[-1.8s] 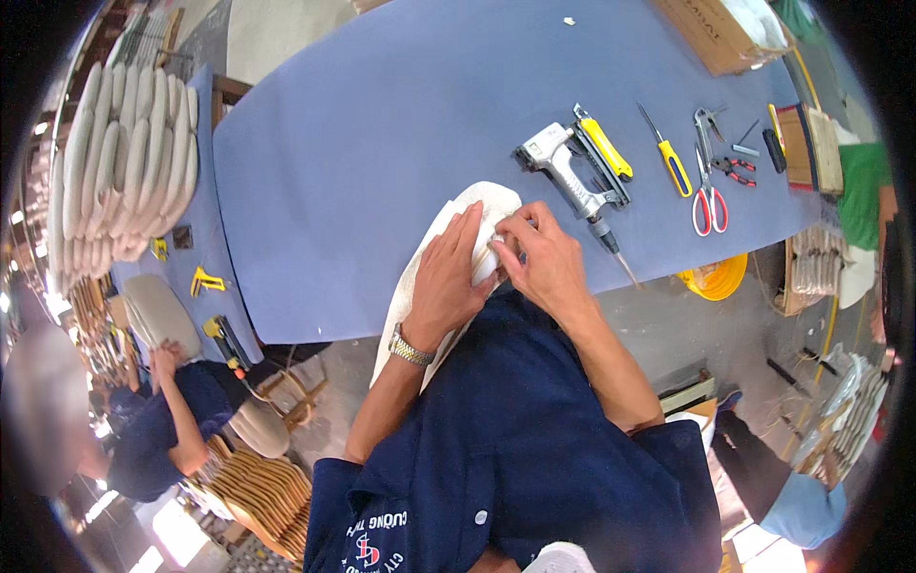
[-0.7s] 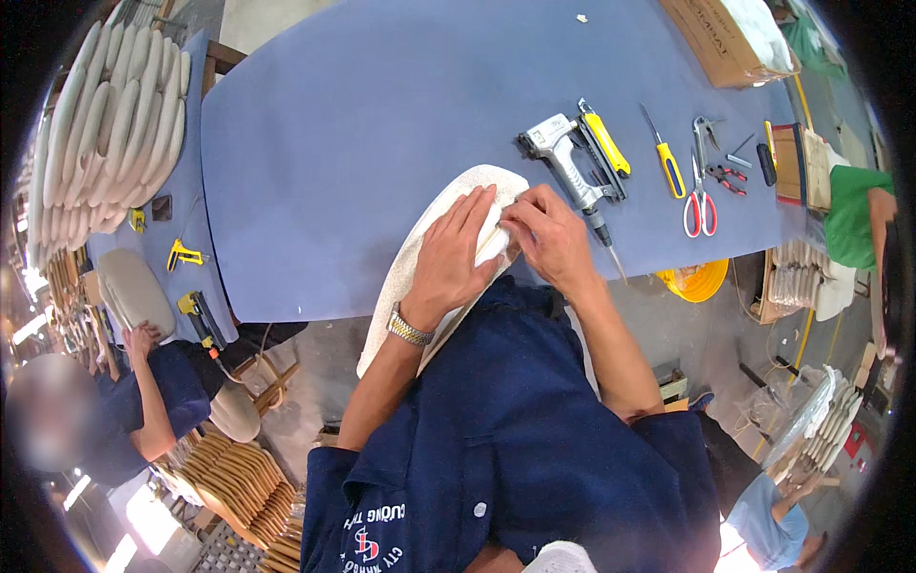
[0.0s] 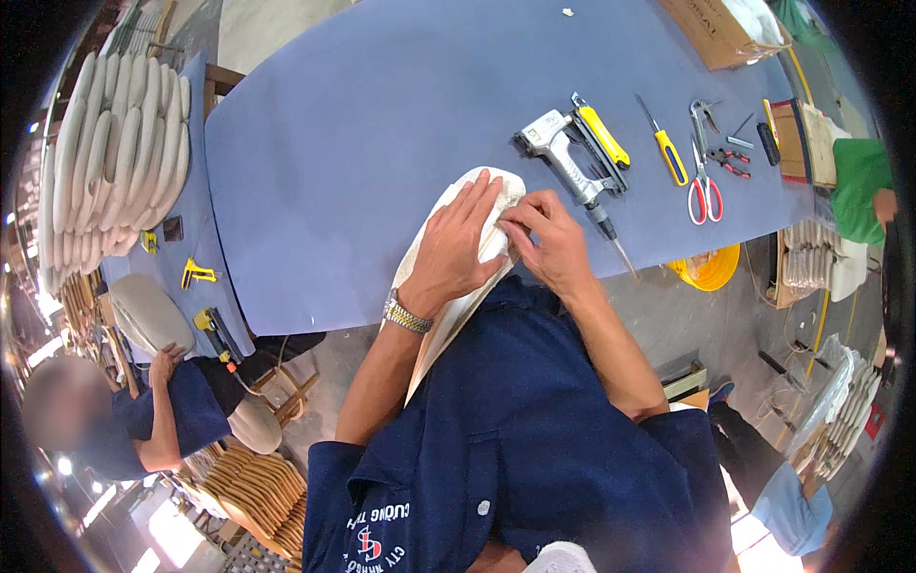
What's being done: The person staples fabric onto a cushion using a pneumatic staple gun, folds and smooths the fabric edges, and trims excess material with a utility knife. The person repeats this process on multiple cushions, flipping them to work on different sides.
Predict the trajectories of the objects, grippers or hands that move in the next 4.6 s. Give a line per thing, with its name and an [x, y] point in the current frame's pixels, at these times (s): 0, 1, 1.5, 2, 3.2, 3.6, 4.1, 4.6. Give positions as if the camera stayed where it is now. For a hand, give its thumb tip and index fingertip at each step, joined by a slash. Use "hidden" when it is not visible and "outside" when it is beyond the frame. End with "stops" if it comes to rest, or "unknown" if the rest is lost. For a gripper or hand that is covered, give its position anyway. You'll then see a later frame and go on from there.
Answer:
cream fabric-covered cushion: [451, 265] [443, 260] [452, 269] [450, 259] [437, 256] [436, 248] [441, 239] [438, 249]
silver pneumatic staple gun: [567, 155] [567, 155] [567, 155] [567, 155] [560, 250] [548, 254] [539, 252] [545, 244]
left hand: [499, 253]/[495, 180] [493, 245]/[496, 186] [487, 187]/[493, 164] [505, 216]/[492, 169] [498, 227]/[484, 175] [490, 229]/[483, 175] [492, 236]/[487, 177] [501, 237]/[477, 179]
right hand: [505, 227]/[514, 213] [514, 216]/[512, 237] [510, 210]/[502, 229] [518, 205]/[505, 229] [547, 264]/[546, 205] [533, 271]/[535, 219] [529, 274]/[527, 213] [533, 262]/[532, 212]

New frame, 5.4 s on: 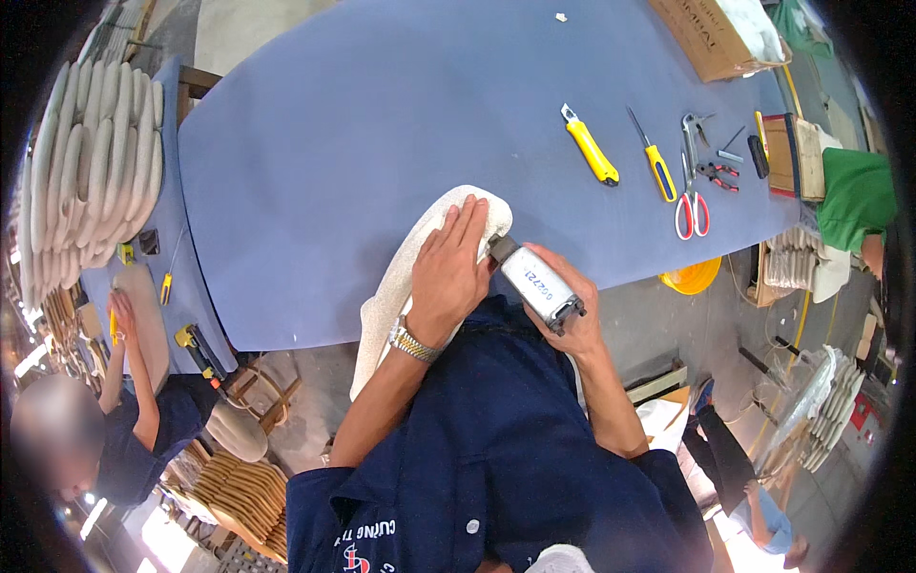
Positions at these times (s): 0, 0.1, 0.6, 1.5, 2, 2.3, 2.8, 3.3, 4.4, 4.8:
cream fabric-covered cushion: [422, 279] [424, 274] [422, 268] [448, 281] [420, 295] [428, 291] [424, 294] [418, 296] [443, 288] [449, 298]
silver pneumatic staple gun: [538, 282] [535, 281] [543, 261] [573, 225] stops
yellow utility knife: [591, 148] [591, 148] [591, 148] [571, 120] [334, 209] [400, 254] [439, 230] [443, 224] [441, 262] [396, 280]
left hand: [480, 260]/[480, 199] [482, 260]/[480, 199] [488, 250]/[483, 192] [482, 236]/[448, 179] [344, 180]/[354, 161] [410, 254]/[408, 257] [448, 238]/[426, 238] [450, 235]/[426, 233] [440, 268]/[429, 260] [388, 258]/[388, 238]
right hand: [524, 297]/[530, 246] [523, 296]/[528, 244] [532, 283]/[531, 230] [562, 140]/[574, 120] [449, 281]/[451, 266] [464, 232]/[481, 251] [471, 215]/[461, 232] [467, 209]/[458, 229] [510, 231]/[503, 250] [663, 306]/[664, 310]

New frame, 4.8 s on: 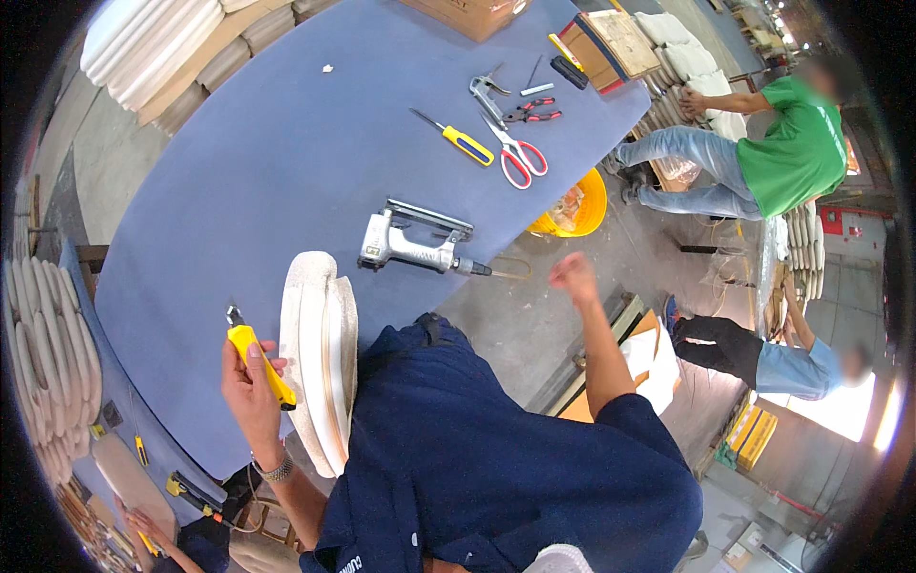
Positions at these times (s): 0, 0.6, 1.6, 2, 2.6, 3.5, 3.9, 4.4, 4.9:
cream fabric-covered cushion: [318, 358] [284, 375] [267, 390] [289, 303] [264, 296] [275, 305] [282, 298] [273, 307] [272, 307]
yellow utility knife: [259, 361] [283, 320] [319, 221] [353, 153] [399, 150] stops
left hand: [251, 347]/[250, 332] [315, 336]/[254, 294] [230, 523]/[246, 496] [286, 406]/[289, 398] [278, 391]/[259, 388] [301, 413]/[272, 404] [253, 371]/[215, 343] [223, 247]/[206, 227] [326, 394]/[291, 371]
right hand: [554, 260]/[558, 263] [298, 300]/[274, 289] [323, 216]/[314, 214] [360, 155]/[356, 138] [307, 183]/[302, 199] [299, 246]/[310, 257] [308, 246]/[327, 260] [294, 265]/[308, 270] [284, 268]/[299, 271]

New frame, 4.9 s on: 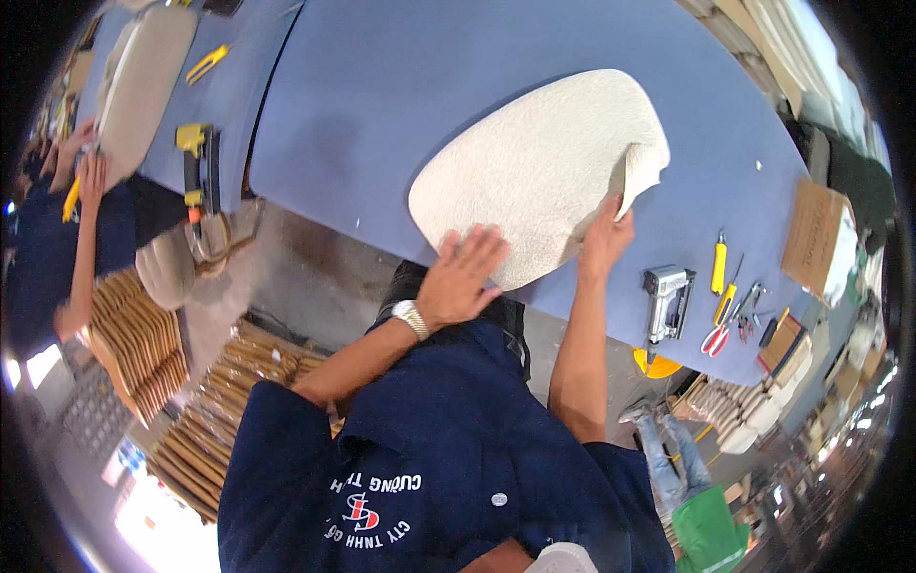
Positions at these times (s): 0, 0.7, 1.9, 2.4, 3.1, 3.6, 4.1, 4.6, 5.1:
cream fabric-covered cushion: [541, 175] [500, 208] [478, 217] [484, 210] [486, 207] [471, 262] [471, 258] [473, 254] [484, 237]
left hand: [501, 292]/[507, 243] [461, 267]/[455, 225] [436, 266]/[435, 248] [435, 262]/[444, 260] [425, 251]/[436, 241] [427, 297]/[414, 287] [400, 277]/[385, 264] [407, 287]/[392, 257] [438, 289]/[414, 264]
right hand: [615, 198]/[605, 206] [482, 270]/[478, 280] [457, 273]/[451, 287] [458, 263]/[452, 273] [453, 260]/[445, 265] [448, 301]/[438, 301] [423, 282]/[415, 287] [417, 274]/[417, 280] [443, 283]/[434, 289]

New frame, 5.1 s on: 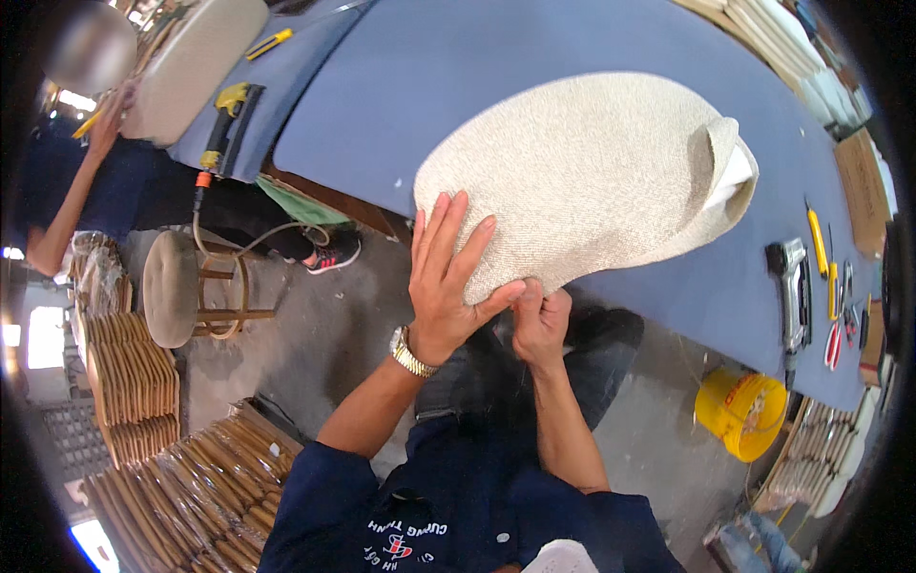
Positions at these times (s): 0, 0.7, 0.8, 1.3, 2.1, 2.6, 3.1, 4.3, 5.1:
cream fabric-covered cushion: [584, 179] [545, 26] [534, 25] [571, 69] [562, 113] [554, 117] [548, 121] [602, 175] [569, 219]
silver pneumatic staple gun: [792, 289] [792, 289] [792, 289] [792, 289] [685, 253] [625, 248] [619, 272] [784, 284] [783, 284]
left hand: [518, 281]/[484, 216] [426, 95]/[419, 66] [425, 96]/[417, 66] [407, 129]/[397, 92] [501, 181]/[474, 113] [492, 194]/[476, 120] [488, 214]/[484, 123] [492, 282]/[531, 237] [416, 275]/[436, 209]
right hand: [522, 281]/[506, 300] [443, 89]/[430, 121] [443, 90]/[430, 122] [719, 252]/[731, 238] [634, 307]/[666, 259] [566, 305]/[575, 260] [545, 324]/[543, 280] [772, 252]/[793, 235] [643, 324]/[652, 324]

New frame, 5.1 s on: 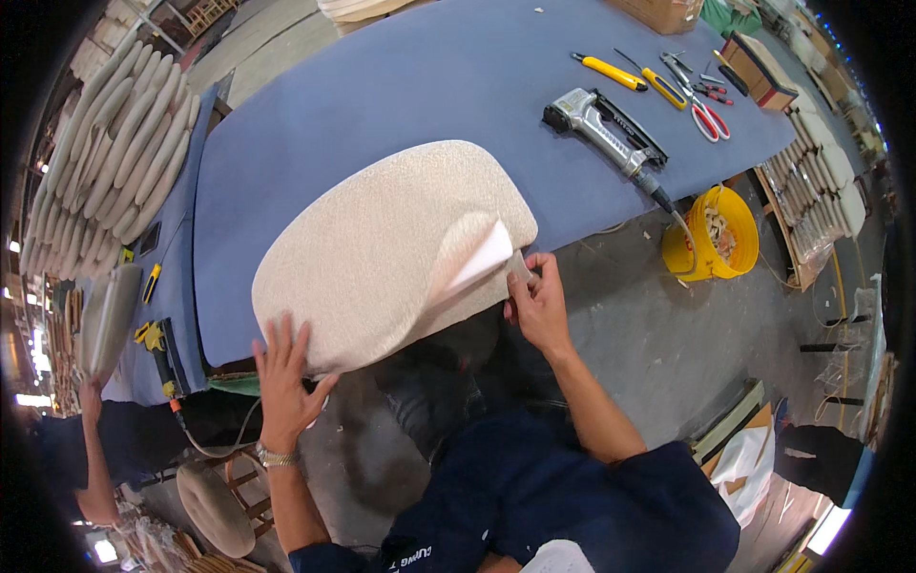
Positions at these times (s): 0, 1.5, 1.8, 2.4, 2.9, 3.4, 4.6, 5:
cream fabric-covered cushion: [389, 258] [407, 248] [416, 242] [423, 237] [420, 216] [403, 194] [391, 211] [394, 212]
left hand: [333, 371]/[309, 321] [451, 279]/[500, 242] [445, 273]/[499, 243] [407, 279]/[480, 213] [397, 222]/[468, 159] [407, 197]/[464, 139] [413, 199]/[472, 136] [425, 200]/[477, 139]
right hand: [510, 274]/[521, 267] [509, 263]/[506, 284] [500, 263]/[495, 287] [475, 252]/[473, 265] [467, 190]/[463, 210] [452, 190]/[472, 157] [478, 154]/[484, 137] [491, 167]/[500, 155]

